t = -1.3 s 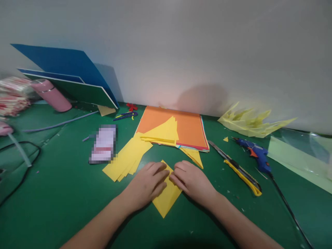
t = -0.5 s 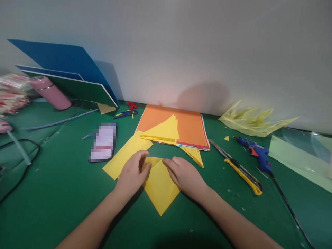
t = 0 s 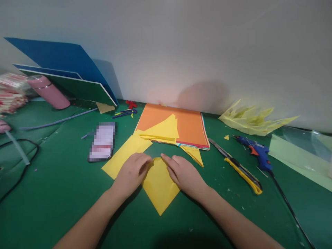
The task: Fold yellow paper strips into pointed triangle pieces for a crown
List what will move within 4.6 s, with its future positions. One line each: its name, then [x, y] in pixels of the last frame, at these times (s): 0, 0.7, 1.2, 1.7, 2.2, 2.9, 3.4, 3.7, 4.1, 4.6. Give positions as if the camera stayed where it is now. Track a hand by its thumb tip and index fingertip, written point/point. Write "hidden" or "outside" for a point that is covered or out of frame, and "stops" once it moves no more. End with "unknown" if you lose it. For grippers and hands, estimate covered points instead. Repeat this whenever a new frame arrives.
left hand: [149, 162]/[152, 166] [150, 163]/[154, 168] [148, 161]/[152, 164] [144, 165]/[150, 171] [146, 166]/[151, 172] [145, 166]/[150, 172] [148, 168]/[151, 173] [147, 168]/[151, 173] [146, 166]/[152, 169] [145, 165]/[158, 161]

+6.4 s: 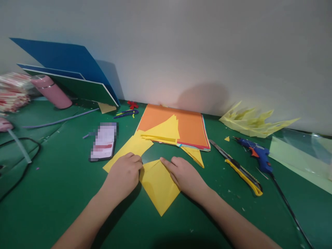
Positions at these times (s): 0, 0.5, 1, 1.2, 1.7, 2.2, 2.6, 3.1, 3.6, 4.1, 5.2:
yellow folded paper piece: [160, 186] [161, 187] [163, 187] [162, 187] [162, 187] [163, 187] [163, 187] [162, 187] [163, 186] [163, 187] [163, 170]
left hand: [136, 164]/[142, 172] [149, 164]/[151, 162] [159, 173]/[156, 174] [159, 174]/[158, 177] [156, 174]/[156, 180] [155, 187]/[154, 181] [152, 183]/[153, 181] [152, 182]/[152, 182] [154, 181]/[149, 184] [153, 182]/[152, 183] [153, 168]/[152, 162]
right hand: [169, 168]/[161, 159] [169, 169]/[159, 160] [169, 167]/[163, 162] [170, 167]/[163, 161] [170, 170]/[160, 164] [170, 170]/[159, 162] [169, 167]/[161, 158] [168, 167]/[161, 160] [170, 165]/[164, 160] [171, 170]/[165, 158] [175, 163]/[172, 160]

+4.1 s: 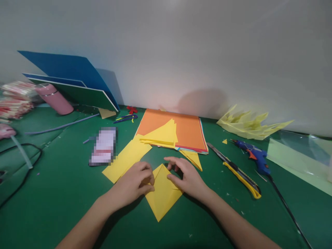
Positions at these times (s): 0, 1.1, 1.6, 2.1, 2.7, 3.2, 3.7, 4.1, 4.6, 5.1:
yellow folded paper piece: [162, 192] [161, 174] [160, 175] [160, 175] [161, 176] [162, 177] [161, 178] [161, 177] [161, 167] [160, 169]
left hand: [152, 187]/[151, 187] [151, 173]/[151, 166] [146, 169]/[147, 169] [142, 172]/[151, 181] [158, 186]/[162, 172] [162, 198]/[164, 172] [159, 198]/[160, 179] [157, 196]/[158, 177] [151, 170]/[152, 169] [149, 170]/[146, 172]
right hand: [170, 174]/[164, 162] [173, 167]/[171, 164] [179, 168]/[173, 169] [181, 173]/[169, 177] [168, 180]/[164, 177] [162, 202]/[159, 175] [164, 198]/[162, 175] [171, 187]/[166, 176] [173, 172]/[170, 174] [171, 169]/[165, 167]

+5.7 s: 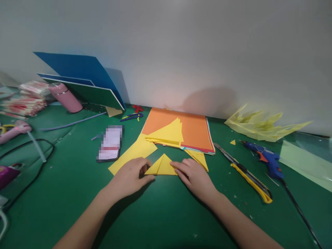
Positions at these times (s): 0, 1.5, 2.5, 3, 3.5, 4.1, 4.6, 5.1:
yellow folded paper piece: [163, 167] [176, 164] [178, 169] [177, 170] stops
left hand: [152, 174]/[150, 171] [158, 166]/[152, 159] [156, 166]/[155, 165] [159, 167]/[157, 165] [158, 162]/[155, 168] [152, 156]/[149, 170] [162, 168]/[158, 165] [160, 166]/[155, 172]

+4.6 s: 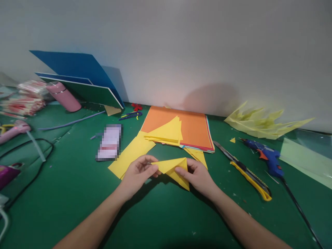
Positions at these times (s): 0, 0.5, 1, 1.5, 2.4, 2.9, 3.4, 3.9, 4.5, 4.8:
yellow folded paper piece: [174, 169] [174, 170] [162, 162] [163, 167] [166, 170] [166, 173] stops
left hand: [161, 167]/[157, 163] [159, 165]/[154, 171] [157, 163]/[151, 165] [163, 173]/[162, 162] [164, 175]/[159, 162] [160, 171]/[160, 169] [159, 171]/[161, 166] [158, 171]/[159, 173] [157, 169]/[160, 172] [158, 171]/[162, 175]
right hand: [174, 169]/[172, 168] [174, 170]/[170, 169] [172, 169]/[175, 180] [172, 174]/[175, 181] [176, 168]/[175, 162] [172, 169]/[169, 166] [173, 170]/[170, 168] [174, 170]/[173, 173] [173, 172]/[170, 176] [173, 177]/[167, 177]

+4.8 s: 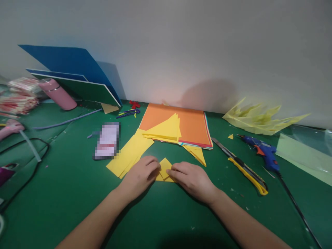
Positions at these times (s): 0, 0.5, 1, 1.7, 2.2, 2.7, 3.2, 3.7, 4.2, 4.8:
left hand: [157, 169]/[160, 173] [156, 171]/[158, 178] [155, 172]/[159, 176] [154, 174]/[159, 178] [156, 173]/[163, 174] [159, 176]/[161, 179] [159, 177]/[161, 179] [162, 176]/[161, 179] [162, 176]/[159, 185] [157, 177]/[159, 183]
right hand: [172, 175]/[166, 175] [171, 176]/[166, 176] [171, 176]/[166, 175] [174, 173]/[168, 174] [176, 172]/[168, 173] [178, 171]/[175, 177] [175, 173]/[166, 178] [170, 173]/[166, 176] [170, 181]/[166, 178] [169, 186]/[162, 182]

